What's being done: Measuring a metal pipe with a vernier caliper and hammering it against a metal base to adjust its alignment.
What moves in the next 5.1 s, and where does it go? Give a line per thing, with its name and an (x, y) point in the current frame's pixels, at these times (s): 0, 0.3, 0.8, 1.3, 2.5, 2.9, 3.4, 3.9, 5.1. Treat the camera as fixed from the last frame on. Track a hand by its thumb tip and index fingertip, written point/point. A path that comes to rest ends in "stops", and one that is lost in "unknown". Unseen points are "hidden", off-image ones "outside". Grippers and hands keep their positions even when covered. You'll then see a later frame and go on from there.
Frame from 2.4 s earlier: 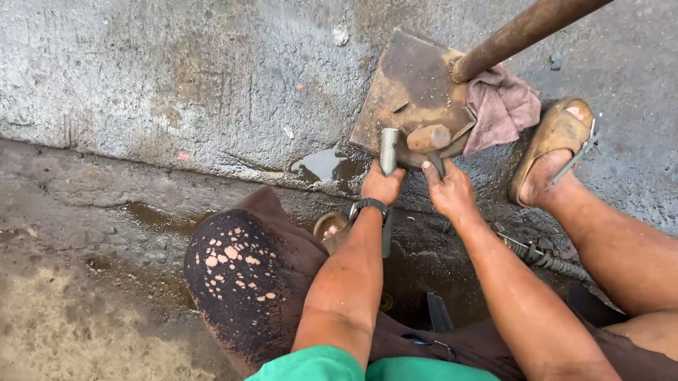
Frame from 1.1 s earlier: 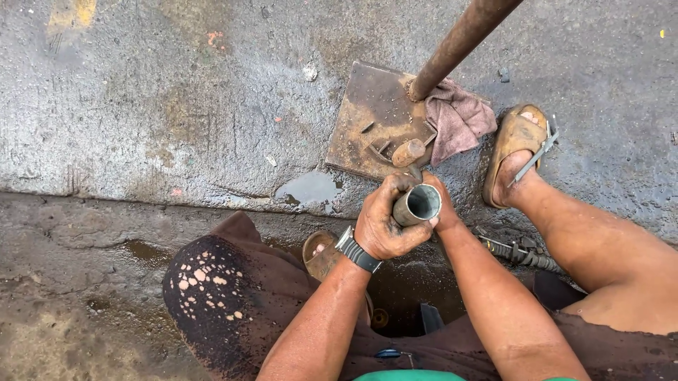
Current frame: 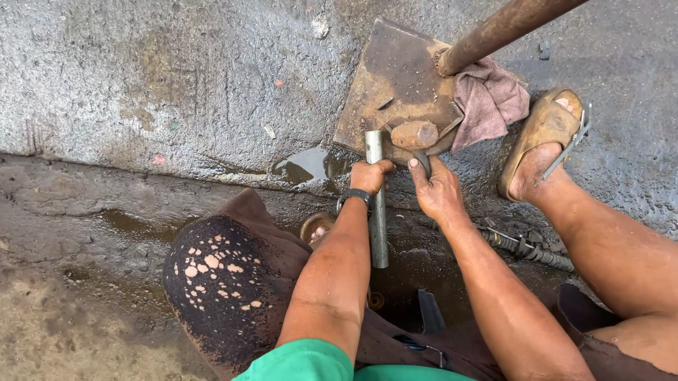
galvanized metal pipe: (377, 199) (377, 201) (378, 205) (378, 201) (372, 175) (371, 195) (441, 242) (424, 225) (379, 166)
rusty hammer: (420, 153) (412, 146) (401, 153) (428, 145) (392, 151) (420, 149) (443, 149) (435, 148) (421, 149)
left hand: (391, 169)/(384, 171) (392, 171)/(387, 175) (391, 172)/(391, 181) (391, 164)/(375, 168) (382, 164)/(370, 167) (375, 163)/(365, 166) (483, 232)/(468, 226) (453, 225)/(432, 203) (389, 170)/(371, 167)
right hand: (416, 162)/(418, 173) (403, 155)/(411, 163) (397, 166)/(411, 166) (421, 159)/(427, 165) (389, 158)/(406, 164) (417, 163)/(424, 171) (433, 147)/(430, 151) (423, 153)/(427, 164) (411, 157)/(421, 163)

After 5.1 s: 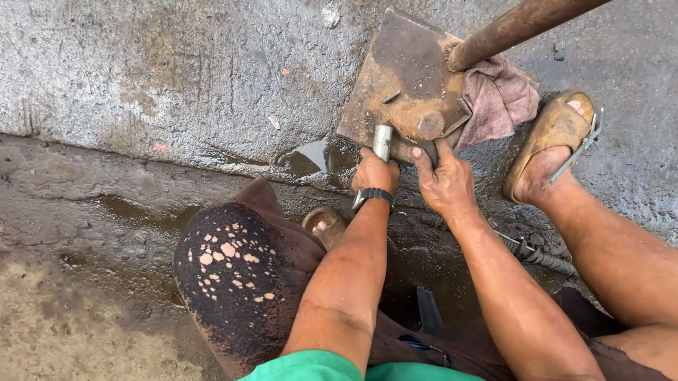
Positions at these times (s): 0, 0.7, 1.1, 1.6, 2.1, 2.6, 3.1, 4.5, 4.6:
galvanized metal pipe: (380, 159) (380, 156) (381, 154) (379, 178) (379, 169) (377, 166) (445, 225) (455, 233) (455, 232)
rusty hammer: (426, 141) (406, 138) (415, 146) (421, 149) (409, 154) (431, 141) (437, 134) (440, 127) (441, 127)
left hand: (390, 163)/(372, 159) (389, 160)/(371, 155) (391, 161)/(370, 155) (395, 177)/(377, 170) (391, 170)/(376, 162) (390, 166)/(375, 158) (479, 216)/(469, 201) (486, 241)/(482, 217) (485, 237)/(483, 216)
right hand: (416, 149)/(425, 155) (402, 156)/(414, 156) (410, 160)/(424, 165) (415, 159)/(422, 169) (402, 166)/(415, 163) (426, 154)/(431, 161) (427, 145)/(429, 154) (422, 153)/(427, 160) (423, 154)/(427, 160)

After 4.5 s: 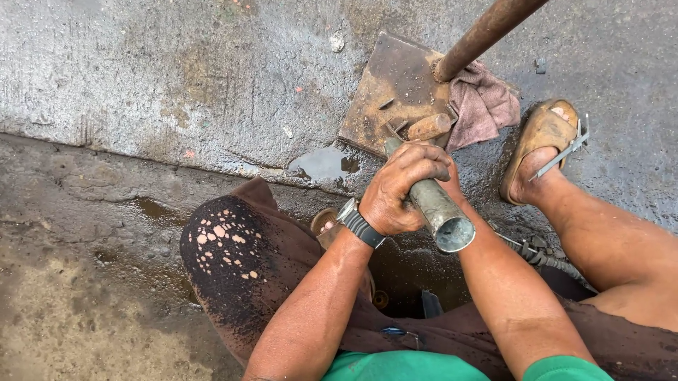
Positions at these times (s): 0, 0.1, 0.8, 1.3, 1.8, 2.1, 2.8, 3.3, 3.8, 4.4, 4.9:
galvanized metal pipe: (427, 196) (428, 196) (430, 194) (389, 172) (372, 170) (376, 166) (381, 185) (382, 180) (381, 181) (423, 167) (398, 174)
rusty hammer: (430, 135) (431, 136) (431, 144) (430, 145) (422, 141) (398, 136) (430, 156) (430, 156) (428, 156) (430, 150) (430, 157)
left hand: (451, 200)/(447, 181) (452, 199)/(448, 180) (444, 202)/(444, 175) (409, 178)/(399, 160) (385, 169)/(371, 171) (386, 170)/(375, 173) (392, 165)/(370, 164) (397, 152)/(375, 153) (392, 152)/(380, 157) (441, 172)/(432, 149) (420, 168)/(400, 163)
right hand: (416, 158)/(421, 165) (416, 159)/(421, 166) (418, 157)/(424, 163) (419, 154)/(422, 164) (416, 151)/(422, 161) (394, 146)/(405, 143) (425, 163)/(430, 173) stops

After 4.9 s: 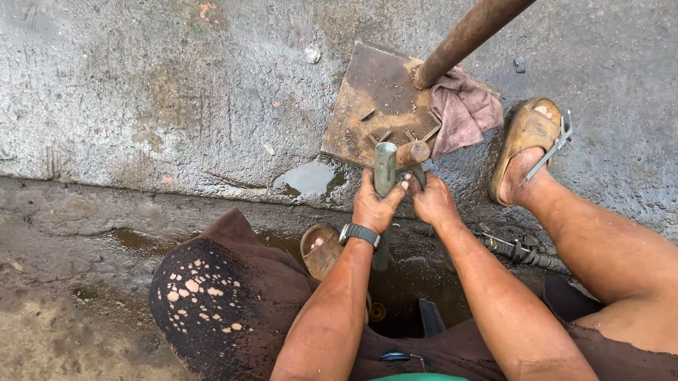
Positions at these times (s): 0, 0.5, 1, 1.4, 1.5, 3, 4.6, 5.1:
galvanized metal pipe: (383, 193) (371, 211) (374, 211) (376, 204) (373, 184) (375, 200) (352, 354) (390, 258)
rusty hammer: (416, 169) (409, 168) (392, 155) (409, 165) (409, 165) (394, 160) (394, 137) (394, 137)
left hand: (406, 186)/(385, 179) (383, 182)/(376, 184) (380, 182)/(381, 183) (385, 176)/(366, 180) (385, 173)/(363, 180) (382, 171)/(363, 172) unknown
right hand: (411, 180)/(417, 190) (406, 177)/(412, 191) (387, 165)/(397, 174) (404, 173)/(410, 182) (406, 173)/(413, 184) (391, 167)/(401, 171) (420, 378)/(443, 337) outside

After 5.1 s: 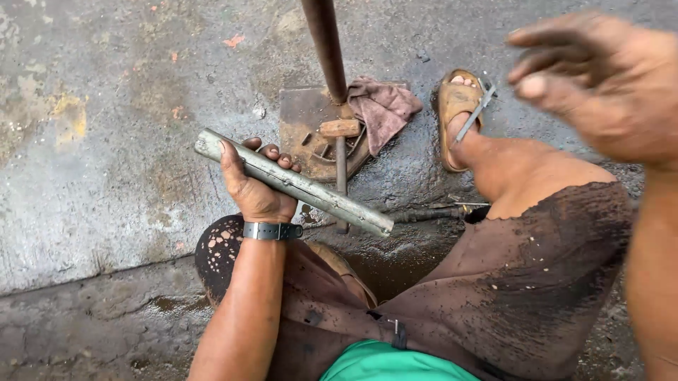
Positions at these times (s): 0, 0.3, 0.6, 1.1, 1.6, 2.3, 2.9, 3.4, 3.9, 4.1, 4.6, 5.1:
galvanized metal pipe: (293, 183) (298, 184) (298, 188) (270, 178) (214, 195) (169, 173) (93, 120) outside (293, 291) (334, 186) outside outside
vernier caliper: (477, 109) (477, 109) (507, 114) (508, 131) (431, 127) (334, 123) (308, 95) (308, 95) (308, 95) (308, 95) (308, 95) hidden
left hand: (222, 145)/(251, 143) (211, 150)/(249, 143) (226, 155)/(260, 151) (233, 156)/(250, 151) (227, 183)/(221, 175) (145, 161)/(160, 155) (105, 90)/(88, 99) outside (355, 244)/(315, 237) (395, 151)/(346, 155) outside outside
right hand: (515, 97)/(502, 51) (507, 101)/(500, 91) (480, 125)/(477, 114) (509, 122)/(512, 125) unknown

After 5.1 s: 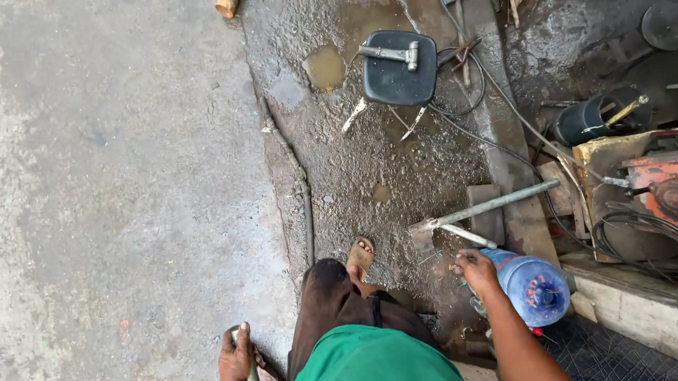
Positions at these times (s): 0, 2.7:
galvanized metal pipe: (244, 355) (245, 272)
rusty metal rod: (463, 44) (372, 122)
left hand: (244, 329)/(246, 334) (258, 265)/(250, 262)
right hand: (459, 262)/(457, 255) (410, 164)/(409, 172)

